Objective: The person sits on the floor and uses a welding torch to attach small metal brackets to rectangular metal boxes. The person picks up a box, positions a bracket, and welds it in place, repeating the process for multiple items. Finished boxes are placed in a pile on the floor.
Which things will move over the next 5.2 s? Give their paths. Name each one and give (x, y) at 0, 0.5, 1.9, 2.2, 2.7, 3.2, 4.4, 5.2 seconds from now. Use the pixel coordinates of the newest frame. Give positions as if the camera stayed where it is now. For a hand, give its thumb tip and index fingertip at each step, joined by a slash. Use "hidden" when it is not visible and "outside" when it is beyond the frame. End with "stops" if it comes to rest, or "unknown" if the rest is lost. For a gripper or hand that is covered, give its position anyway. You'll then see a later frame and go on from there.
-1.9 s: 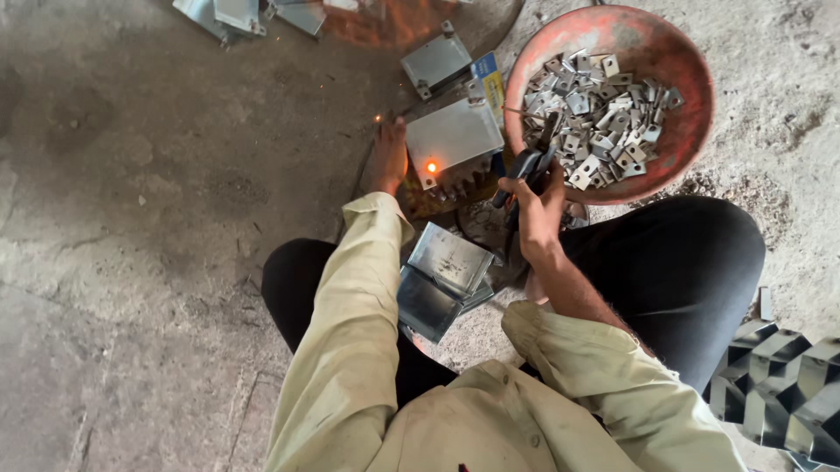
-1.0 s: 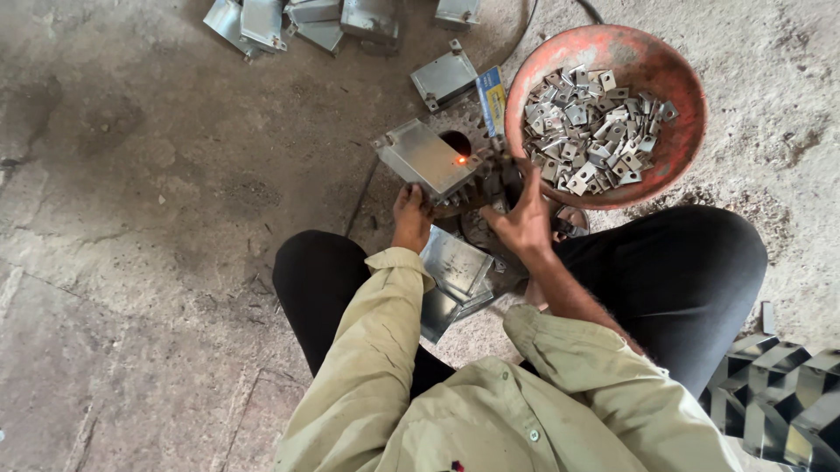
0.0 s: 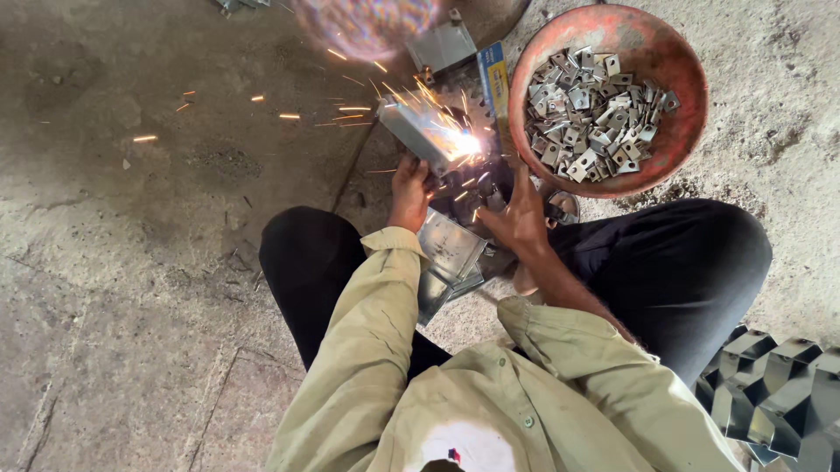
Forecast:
black welding electrode holder: (493, 184) (494, 182) (527, 164) (531, 165) (521, 164) (518, 155) (528, 149) (545, 142)
rectangular metal box: (423, 135) (421, 127) (429, 133) (421, 83) (417, 4) stops
rectangular metal box: (450, 246) (450, 246) (450, 246) (450, 246) (450, 246) (440, 246) (433, 112) (471, 113)
left hand: (426, 163)/(425, 152) (424, 160)/(423, 147) (434, 162)/(434, 156) (423, 118)/(425, 95) (433, 211)/(431, 207) (468, 281)/(473, 269) (423, 149)/(386, 130) (477, 143)/(475, 82)
right hand: (483, 211)/(514, 167) (481, 207)/(504, 159) (505, 181)/(553, 143) (504, 185)/(547, 147) (495, 184)/(541, 143) (492, 185)/(537, 142) (497, 172)/(556, 131) (520, 164)/(569, 132)

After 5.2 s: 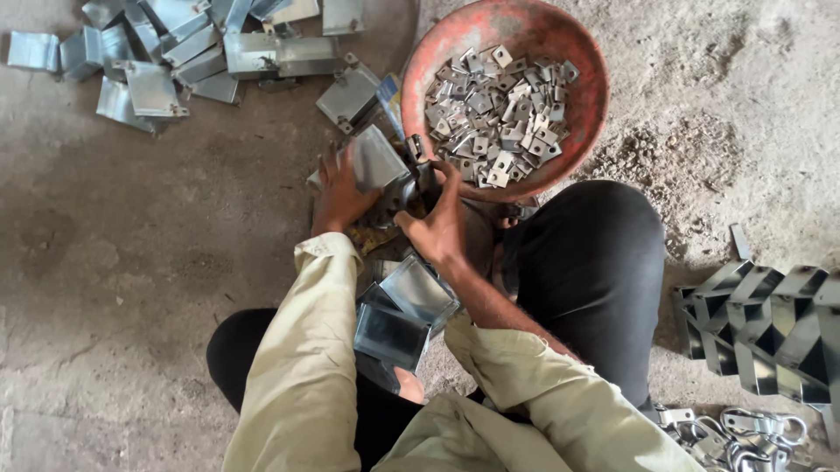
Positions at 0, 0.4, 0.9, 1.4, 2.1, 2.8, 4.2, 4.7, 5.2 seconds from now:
black welding electrode holder: (420, 184) (468, 177) (525, 141) (521, 149) (495, 166) (382, 241) (377, 255) stops
rectangular metal box: (367, 164) (370, 181) stops
small metal bracket: hidden hidden hidden hidden (378, 232) (356, 237) (362, 232) stops
left hand: (381, 191)/(351, 140) (464, 148)/(457, 119) (480, 138)/(464, 117) (487, 180)/(477, 159) (375, 227)/(375, 229) (352, 238)/(360, 241) (357, 237)/(365, 236) stops
right hand: (402, 215)/(441, 164) (437, 190)/(499, 157) (485, 157)/(561, 128) (488, 159)/(555, 134) (464, 178)/(520, 145) (368, 275)/(386, 230) (374, 284)/(386, 236) stops

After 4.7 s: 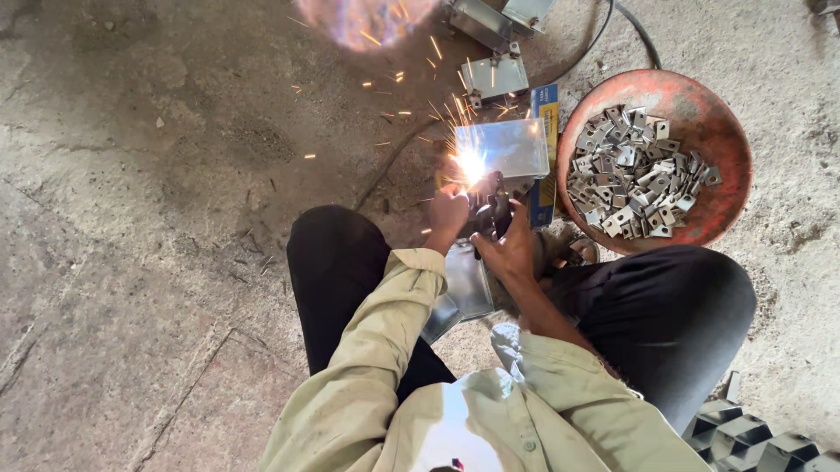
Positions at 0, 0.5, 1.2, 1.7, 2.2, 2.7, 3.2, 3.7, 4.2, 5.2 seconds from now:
black welding electrode holder: (491, 210) (491, 211) (491, 210) (492, 212) (532, 199) (544, 196) (566, 199) (524, 206) stops
rectangular metal box: (501, 149) (501, 149) (501, 149) (501, 149) (501, 149) (489, 163) (486, 166) (463, 147) stops
small metal bracket: (463, 187) (461, 188) (462, 188) (466, 188) (469, 188) (472, 207) (488, 219) (511, 173) hidden hidden
left hand: (461, 189)/(463, 195) (462, 187)/(462, 193) (463, 189)/(463, 198) (461, 188)/(462, 193) (463, 185)/(457, 188) (438, 124)/(436, 127) (451, 167)/(462, 167) (450, 169)/(450, 169) stops
right hand: (474, 234)/(507, 200) (475, 235)/(505, 200) (476, 236)/(504, 199) (476, 235)/(498, 202) (506, 219)/(536, 190) (517, 213)/(562, 189) (538, 207)/(581, 193) (500, 227)/(539, 188) (499, 226)/(536, 186) (500, 227)/(532, 187)

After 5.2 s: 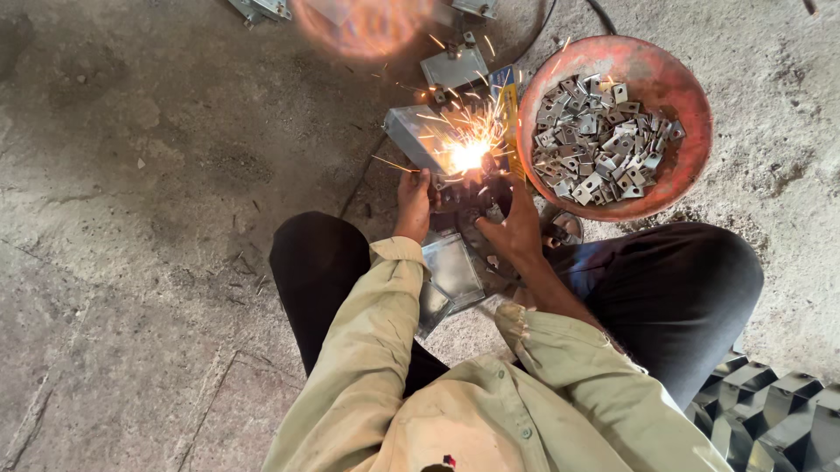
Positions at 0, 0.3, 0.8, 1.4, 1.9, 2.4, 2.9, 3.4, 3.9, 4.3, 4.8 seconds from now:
black welding electrode holder: (495, 190) (495, 191) (540, 170) (652, 147) (653, 146) (644, 148) (609, 158) (516, 193) (494, 200) (485, 203) (483, 205)
rectangular metal box: (427, 142) (427, 142) (433, 140) (482, 147) stops
small metal bracket: hidden hidden hidden hidden hidden (561, 159) (454, 180) (439, 194) (452, 182) stops
left hand: (427, 169)/(427, 165) (427, 168)/(426, 164) (426, 170)/(425, 171) (496, 177)/(491, 179) (556, 197)/(563, 162) (568, 163)/(565, 155) (454, 181)/(444, 182) (444, 199)/(436, 196) (456, 192)/(449, 189) stops
right hand: (480, 218)/(505, 173) (481, 217)/(504, 172) (509, 187)/(550, 151) (633, 156)/(680, 140) (635, 157)/(683, 141) (625, 153)/(674, 140) (595, 169)/(640, 147) (493, 218)/(528, 182) (473, 228)/(510, 187) (468, 231)/(502, 189) (469, 233)/(501, 189)

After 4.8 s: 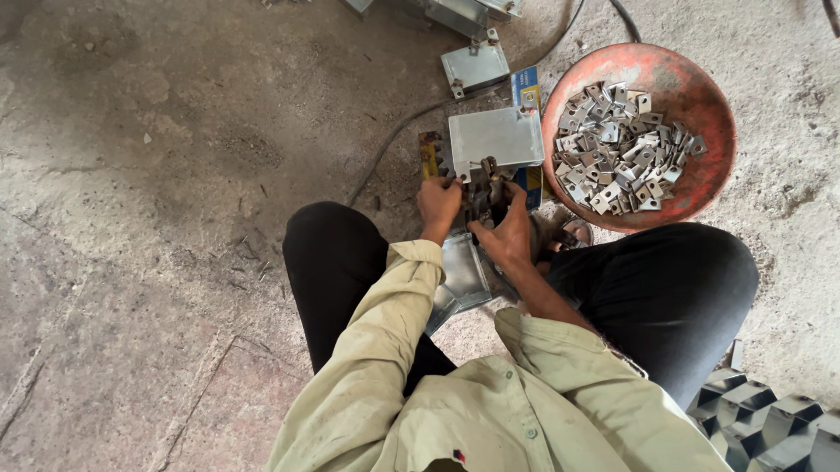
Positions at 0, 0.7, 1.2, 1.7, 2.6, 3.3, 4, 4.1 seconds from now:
black welding electrode holder: (488, 197) (485, 194) (481, 193) (481, 193) (530, 175) (542, 176) (523, 188) (519, 185)
rectangular metal box: (496, 139) (496, 139) (496, 139) (496, 139) (496, 139) (478, 161) (459, 134) (456, 135)
small metal bracket: (524, 110) (524, 110) (524, 110) (524, 110) (524, 110) (473, 112) (419, 104) (416, 104)
small metal bracket: (462, 173) (463, 173) (458, 174) (457, 173) (458, 173) (474, 209) (497, 150) (494, 150)
left hand: (459, 179)/(453, 181) (459, 178)/(455, 182) (453, 178)/(444, 177) (455, 180)/(457, 185) (454, 174)/(450, 181) (416, 158)/(428, 165) (439, 155)/(444, 154) (437, 155)/(438, 152)
right hand: (472, 223)/(508, 183) (471, 220)/(507, 178) (466, 221)/(499, 182) (466, 221)/(498, 185) (504, 198)/(543, 170) (515, 187)/(566, 167) (498, 207)/(540, 171) (495, 207)/(531, 168)

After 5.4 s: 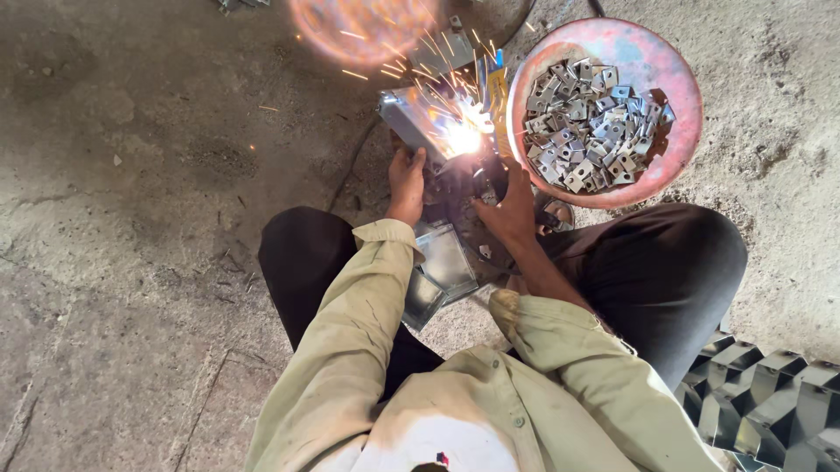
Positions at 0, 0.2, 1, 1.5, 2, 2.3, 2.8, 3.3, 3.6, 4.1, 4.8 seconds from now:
black welding electrode holder: (488, 177) (489, 176) (510, 163) (525, 173) (520, 164) (524, 160) (526, 156) (527, 154) (534, 156) (536, 158) (554, 160)
rectangular metal box: (423, 125) (422, 122) (426, 129) (418, 57) hidden hidden hidden hidden hidden hidden hidden
rectangular metal box: (446, 260) (446, 260) (446, 260) (446, 260) (446, 260) (457, 260) (449, 254) (454, 261) (438, 186) (457, 123) (509, 120)
left hand: (423, 150)/(422, 143) (424, 149)/(422, 144) (422, 152)/(425, 158) (425, 100)/(417, 80) (430, 211)/(420, 212) (464, 304)/(457, 296) (460, 289)/(455, 281) (444, 269)/(438, 262) (396, 181)/(400, 170) (437, 139)/(393, 121) (494, 154)/(488, 97)
right hand: (474, 201)/(502, 159) (475, 202)/(501, 159) (487, 189)/(524, 149) (499, 184)/(543, 155) (495, 179)/(537, 148) (500, 176)/(542, 144) (502, 170)/(551, 138) (504, 169)/(550, 140) (510, 168)/(557, 141) (514, 170)/(563, 140) (529, 173)/(583, 144)

